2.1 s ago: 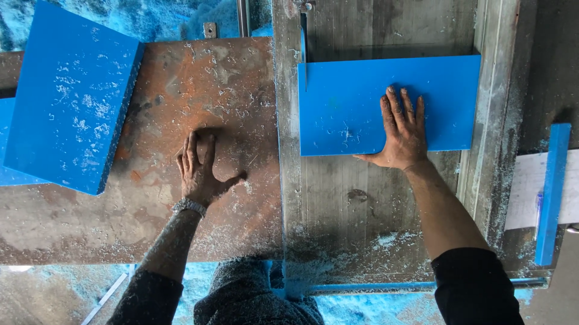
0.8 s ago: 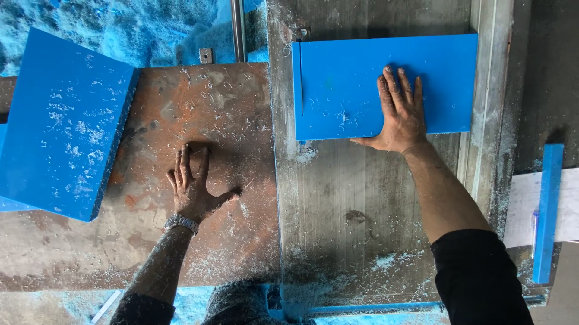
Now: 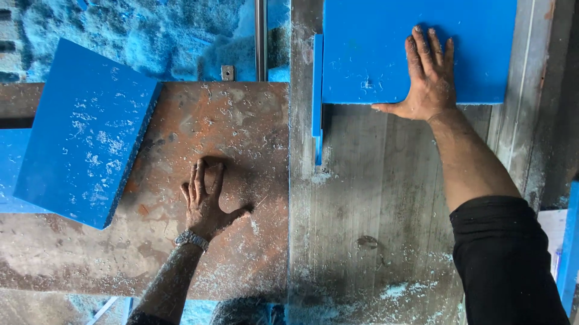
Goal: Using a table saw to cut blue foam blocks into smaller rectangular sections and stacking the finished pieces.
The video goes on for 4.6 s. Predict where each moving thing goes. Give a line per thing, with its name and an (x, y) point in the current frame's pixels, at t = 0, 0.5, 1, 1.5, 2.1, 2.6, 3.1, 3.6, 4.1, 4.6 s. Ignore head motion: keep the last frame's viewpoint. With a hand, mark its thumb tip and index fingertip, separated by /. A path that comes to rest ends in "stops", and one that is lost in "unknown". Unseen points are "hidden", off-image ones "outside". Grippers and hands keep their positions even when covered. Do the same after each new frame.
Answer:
blue rectangular foam block: (418, 50) outside outside outside outside outside (13, 166) (16, 177) outside (5, 254)
blue rectangular foam block: (88, 134) (88, 134) (88, 134) (88, 134) (88, 134) (88, 134) (88, 134) (81, 179) (14, 199) outside
blue rectangular foam block: (13, 170) (13, 170) (13, 170) (13, 170) (13, 170) (13, 170) (13, 170) (13, 170) (17, 147) (31, 206)
left hand: (253, 209)/(223, 163) (250, 209)/(221, 165) (215, 256)/(182, 226) (166, 257)/(125, 238) (147, 274)/(141, 240) outside outside outside outside outside
right hand: (375, 104)/(406, 39) (424, 51)/(446, 19) unknown

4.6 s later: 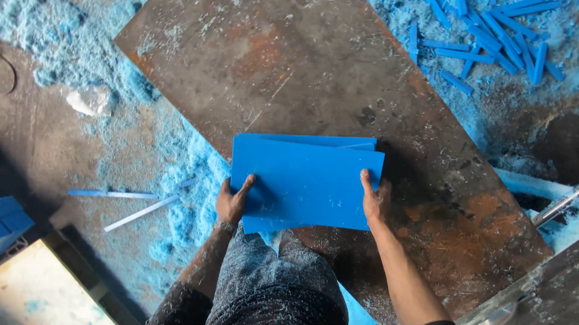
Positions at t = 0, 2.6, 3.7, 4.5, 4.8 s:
blue rectangular foam block: (306, 184) outside outside outside outside
left hand: (255, 177)/(239, 181) outside outside (116, 315)/(134, 309) (136, 313)/(148, 310)

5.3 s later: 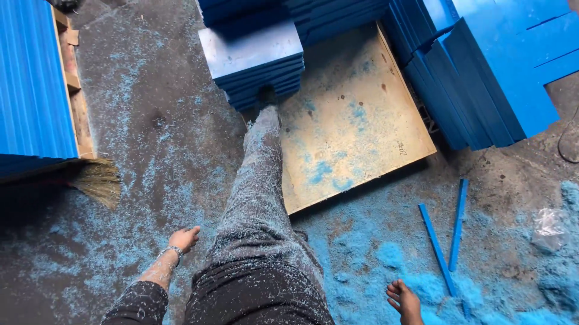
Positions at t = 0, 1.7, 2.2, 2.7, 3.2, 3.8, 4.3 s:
left hand: (200, 228)/(198, 236) (281, 191)/(270, 194) (425, 248)/(411, 244) (544, 271)/(528, 257) outside (551, 299)/(568, 282) outside
right hand: (400, 280)/(391, 285) outside outside outside (460, 310)/(465, 315) (454, 321)/(446, 320) outside

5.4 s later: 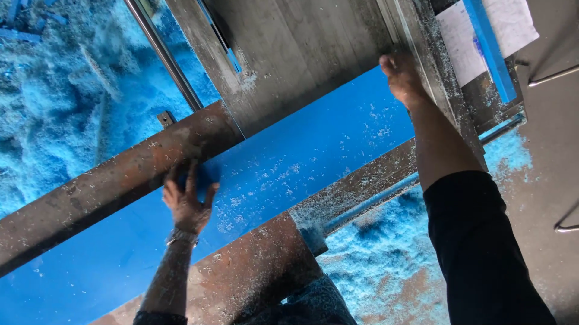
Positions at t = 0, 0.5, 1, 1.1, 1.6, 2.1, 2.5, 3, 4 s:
long blue foam board: (204, 208) (197, 206) (197, 209) (197, 210) (186, 204) (191, 203) (199, 186) (194, 196) (211, 193)
right hand: (377, 64)/(387, 66) (413, 120)/(419, 116) (406, 184)/(412, 180) (396, 157)/(389, 165) (387, 123)/(401, 136) (379, 124)/(392, 136) (377, 123)/(382, 132) (375, 120)/(380, 127) (335, 163)/(334, 111)

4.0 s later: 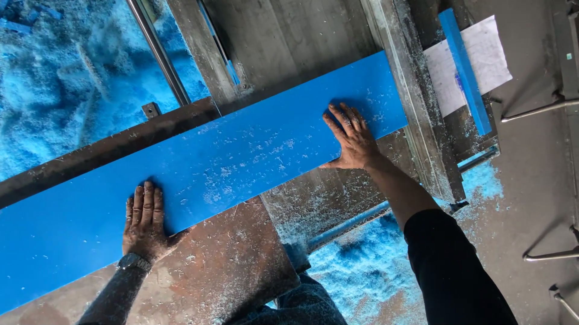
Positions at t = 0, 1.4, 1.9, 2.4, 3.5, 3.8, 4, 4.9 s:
long blue foam board: (199, 176) (192, 179) (193, 178) (192, 178) (206, 172) (195, 176) (199, 175) (209, 170)

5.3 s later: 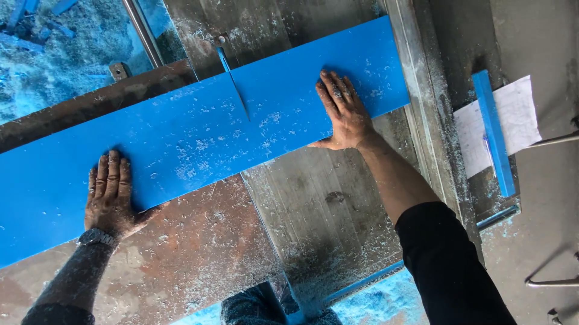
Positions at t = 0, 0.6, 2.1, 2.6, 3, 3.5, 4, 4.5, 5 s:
long blue foam board: (194, 137) (106, 172) (35, 167) (139, 183) (227, 138) (227, 131) (237, 122) (246, 120) (242, 124)
blue rectangular foam block: hidden (327, 87) hidden hidden hidden hidden outside stops
left hand: (162, 203)/(124, 159) (164, 203)/(127, 160) (130, 206)/(96, 165) (230, 197)/(202, 162) (279, 170)/(266, 140) (95, 200)/(74, 210) (102, 189)/(84, 196) (125, 187)/(73, 185) (183, 202)/(154, 150)
right hand: (306, 144)/(317, 86) (309, 144)/(318, 87) (308, 136)/(319, 109) (304, 174)/(322, 151) (370, 126)/(385, 128) (371, 118)/(377, 129) (383, 109)/(390, 119) (380, 109)/(401, 113) (327, 141)/(328, 82)

